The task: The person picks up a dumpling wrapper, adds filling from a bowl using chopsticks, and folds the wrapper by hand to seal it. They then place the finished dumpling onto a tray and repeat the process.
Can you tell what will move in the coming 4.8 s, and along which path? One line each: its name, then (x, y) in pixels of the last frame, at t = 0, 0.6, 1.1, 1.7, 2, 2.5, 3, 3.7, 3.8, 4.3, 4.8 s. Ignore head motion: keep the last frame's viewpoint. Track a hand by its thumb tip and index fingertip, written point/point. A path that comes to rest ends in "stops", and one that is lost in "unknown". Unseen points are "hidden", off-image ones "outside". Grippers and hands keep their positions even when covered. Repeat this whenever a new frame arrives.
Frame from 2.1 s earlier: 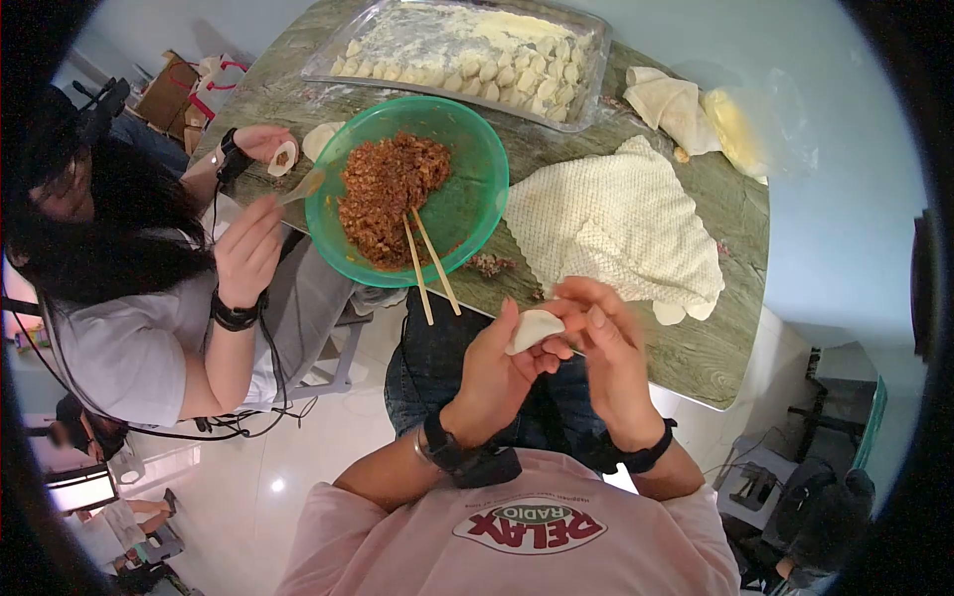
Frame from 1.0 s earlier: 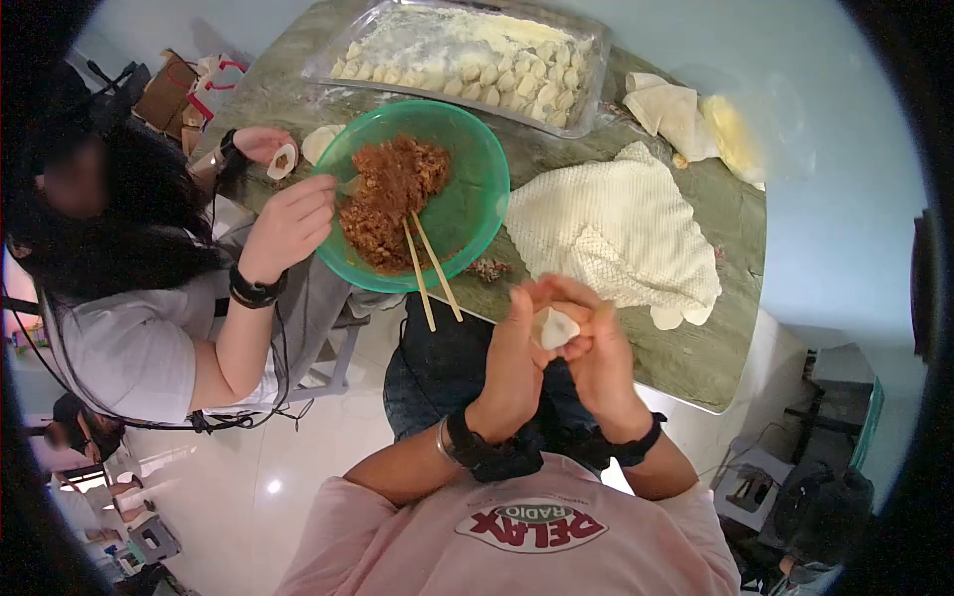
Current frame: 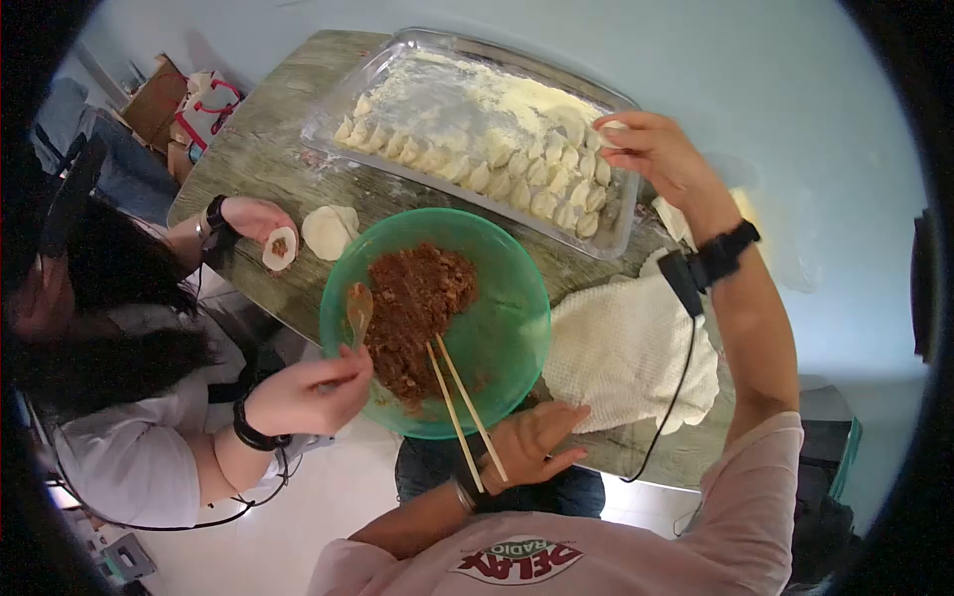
white dumpling: (613, 128) (523, 132) (522, 130) hidden hidden hidden hidden hidden hidden hidden hidden
stack of round dumpling wrappers: hidden hidden hidden (697, 413) (696, 416) (690, 417) (645, 441) (644, 444) (643, 444) (656, 442) (661, 437)
left hand: (579, 453)/(582, 411) (581, 444)/(579, 406) (580, 442)/(578, 410) (580, 441)/(584, 418) (580, 437)/(584, 417) (579, 433)/(584, 416) (598, 455)/(608, 440) (610, 474)/(619, 463) (611, 475)/(622, 466) (628, 453)/(632, 446) (633, 452)/(636, 441)
right hand: (608, 128)/(600, 125) (520, 139)/(512, 131) (526, 133)/(514, 130) (717, 397)/(717, 390) (699, 419)/(709, 410) (692, 410)/(703, 400) (646, 445)/(662, 426) (650, 442)/(662, 427) (651, 440)/(661, 430) (631, 471)/(638, 466) (644, 464)/(654, 447)

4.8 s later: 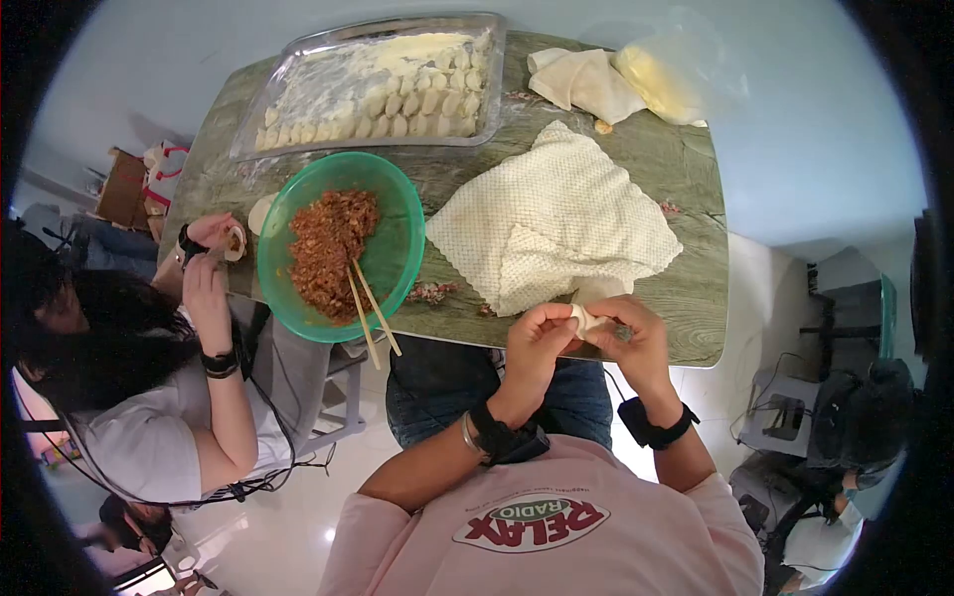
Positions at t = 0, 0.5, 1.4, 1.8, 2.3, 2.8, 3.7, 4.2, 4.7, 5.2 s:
pair of wooden chopsticks: (370, 311) (370, 311) (370, 311) (370, 311) (370, 311) (376, 237) (395, 245) (388, 247) (425, 230) (478, 275)
white dumpling wrapper: (584, 319) (551, 318) (531, 318) (499, 317) (468, 372) (433, 368) (391, 364) (379, 373) (332, 327) (370, 325)
stack of round dumpling wrappers: (596, 297) (585, 308) (575, 320) (579, 310) hidden hidden hidden hidden (551, 322) (551, 322)
left hand: (572, 322)/(575, 311) (535, 322)/(537, 311) (510, 327)/(517, 316) (474, 332)/(490, 312) (447, 368)/(461, 352) (416, 364)/(432, 350) (373, 356)/(399, 345) (362, 366)/(389, 352) (296, 329)/(332, 294) (319, 320)/(368, 291)
right hand: (590, 334)/(594, 311) (617, 300)/(616, 293) (586, 311)/(590, 309) (610, 291)/(617, 275) (409, 328)/(375, 310) (340, 243)/(350, 242) (368, 224)/(374, 239) (363, 236)/(366, 245) (450, 187)/(429, 209) (490, 233)/(480, 249)

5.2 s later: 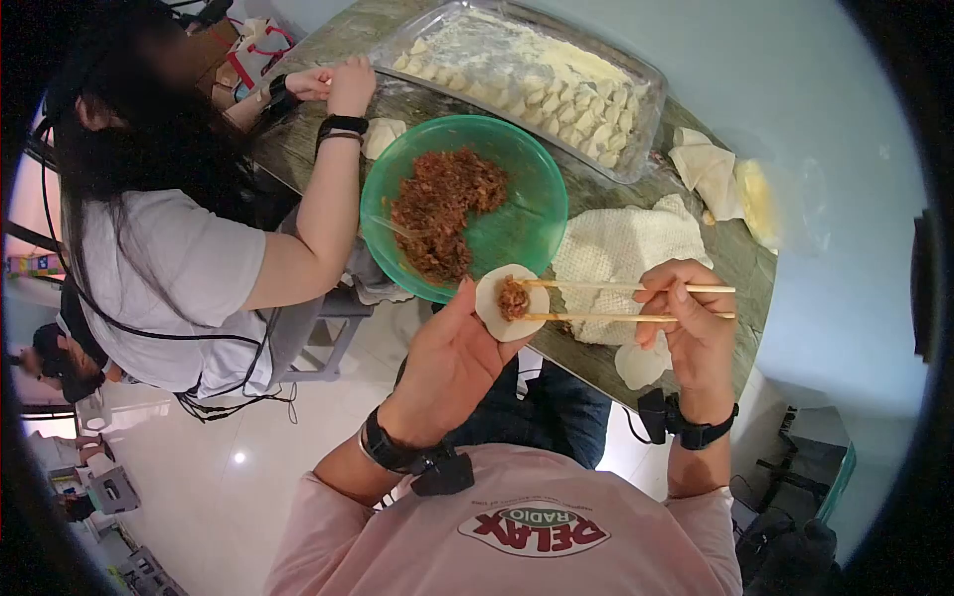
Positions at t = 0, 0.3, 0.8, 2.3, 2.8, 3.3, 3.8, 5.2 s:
pair of wooden chopsticks: (623, 302) (627, 308) (578, 251) (562, 243) (593, 303) (609, 314) (604, 320) (521, 266)
white dumpling wrapper: (511, 302) (526, 314) (454, 312) (442, 305) (483, 310) (510, 337) (517, 341) (575, 361)
left hand: (461, 274)/(518, 269) (479, 286)/(534, 283) (408, 297)/(456, 281) (405, 298)/(442, 276) (442, 292)/(488, 278) (476, 308)/(523, 304) (489, 317)/(533, 312) (584, 382)/(586, 334)
right hand: (680, 279)/(653, 285) (692, 280)/(667, 296) (626, 227)/(604, 235) (617, 228)/(592, 232) (657, 272)/(631, 284) (670, 277)/(645, 291) (647, 287)/(626, 302) (599, 390)/(610, 334)

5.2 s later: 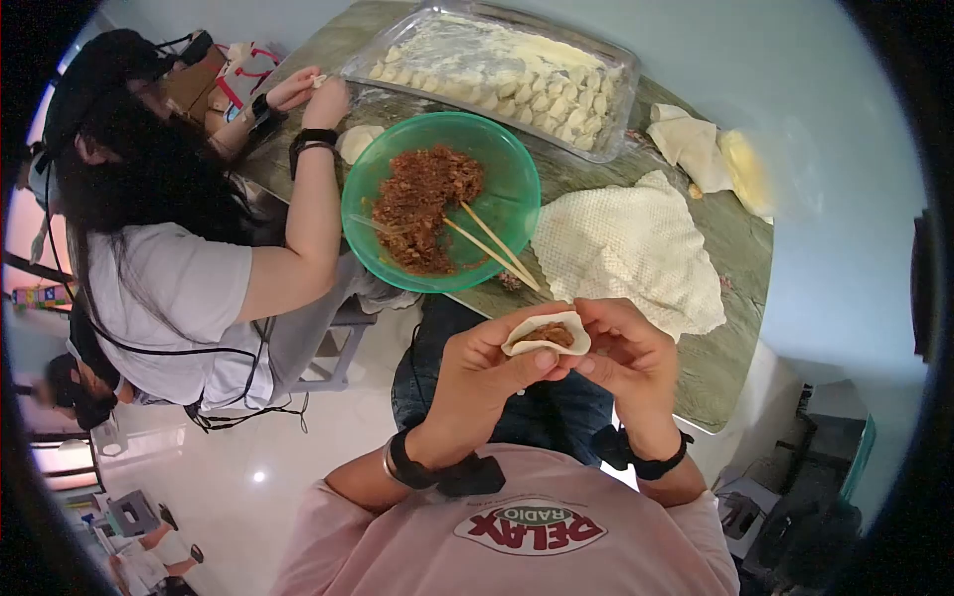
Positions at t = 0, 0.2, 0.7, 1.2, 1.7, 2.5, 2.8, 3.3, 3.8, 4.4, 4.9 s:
white dumpling wrapper: (547, 335) (568, 344) (598, 365) (606, 363) (603, 356) (612, 356) (617, 359) (613, 369) (618, 371) (603, 379) (591, 368)
left hand: (555, 354)/(559, 308) (580, 361)/(580, 320) (611, 382)/(617, 346) (612, 365)/(618, 344) (614, 371)/(612, 336) (608, 379)/(607, 334) (595, 363)/(598, 346) (604, 369)/(603, 350) (607, 374)/(607, 357) (626, 379)/(631, 322) (586, 343)/(605, 334)
right hand: (576, 364)/(583, 306) (596, 370)/(603, 322) (627, 364)/(630, 356) (635, 364)/(636, 357) (631, 365)/(633, 350) (633, 359)/(634, 351) (634, 361)/(635, 353) (628, 369)/(631, 360) (622, 374)/(628, 359) (614, 370)/(610, 361) (610, 359)/(608, 348)

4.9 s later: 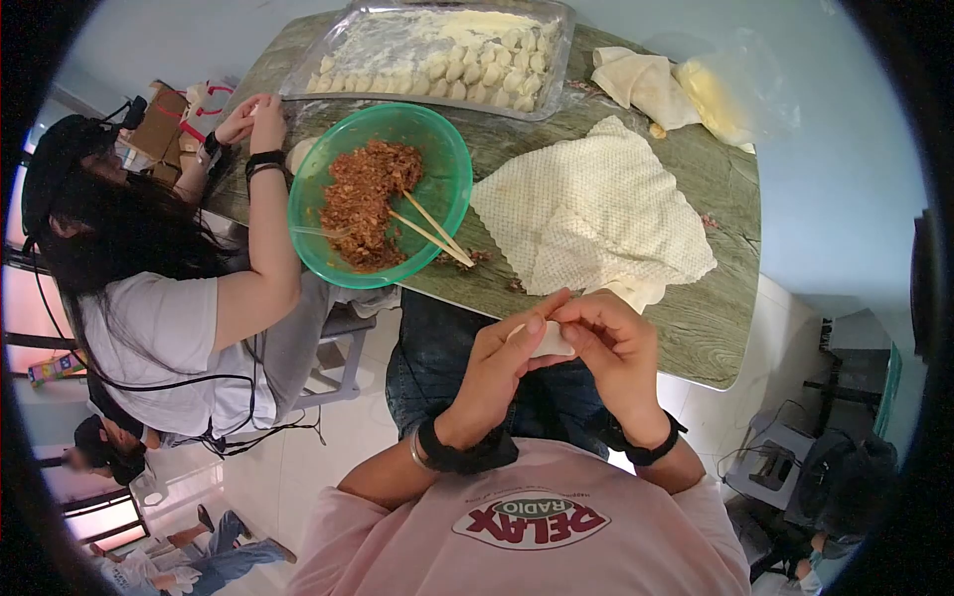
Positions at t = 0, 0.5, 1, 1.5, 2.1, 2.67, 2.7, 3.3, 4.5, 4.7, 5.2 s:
white dumpling wrapper: (547, 340) (551, 330) (555, 340) (551, 354) (565, 311) (564, 280) (566, 274) (584, 267) (529, 25) stops
left hand: (532, 314)/(562, 301) (516, 297)/(564, 305) (532, 311)/(565, 319) (535, 310)/(569, 324) (559, 308)/(584, 272) (523, 289)/(534, 237) (531, 292)/(531, 242) (549, 269)/(540, 247) (532, 275)/(529, 258) (531, 277)/(529, 258) (533, 268)/(529, 250)
right hand: (567, 328)/(562, 315) (583, 294)/(541, 287) (562, 302)/(530, 314) (553, 311)/(528, 315) (579, 328)/(557, 287) (572, 281)/(557, 260) (572, 277)/(560, 257) (570, 261)/(571, 236) (523, 19)/(524, 13) (530, 26)/(527, 21) (536, 19)/(532, 21)

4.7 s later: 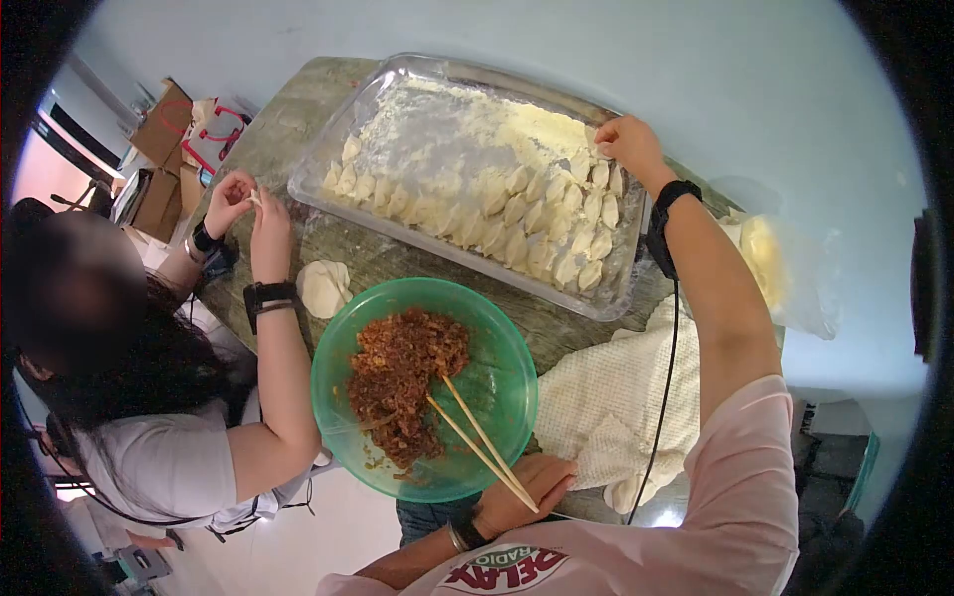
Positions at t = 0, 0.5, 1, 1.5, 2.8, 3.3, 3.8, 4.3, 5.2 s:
pair of wooden chopsticks: (487, 448) (487, 448) (487, 448) (487, 448) (487, 448) (487, 448) (487, 448) (488, 446) (520, 378)
white dumpling wrapper: (604, 150) (605, 146) (626, 158) (626, 158) hidden hidden hidden hidden hidden
stack of round dumpling wrappers: (628, 490) (628, 490) (628, 490) (628, 490) (627, 513) (614, 506) (601, 497) hidden hidden
white dumpling wrapper: hidden hidden hidden hidden (630, 504) (636, 510) (570, 497) (523, 529) (478, 521)
left hand: (567, 480)/(569, 464) (572, 478)/(572, 462) (565, 481)/(569, 468) (574, 490)/(580, 483) (622, 517)/(628, 505) (634, 518)/(639, 506) (558, 494)/(573, 483) (512, 521)/(536, 511) (463, 514)/(489, 504)
right hand: (603, 148)/(601, 139) (612, 140)/(607, 142) (680, 253)/(672, 240) (663, 501)/(672, 490) (638, 523)/(651, 508) (661, 512)/(652, 484) (638, 508)/(639, 494) (541, 496)/(523, 486) (484, 419)/(490, 408)

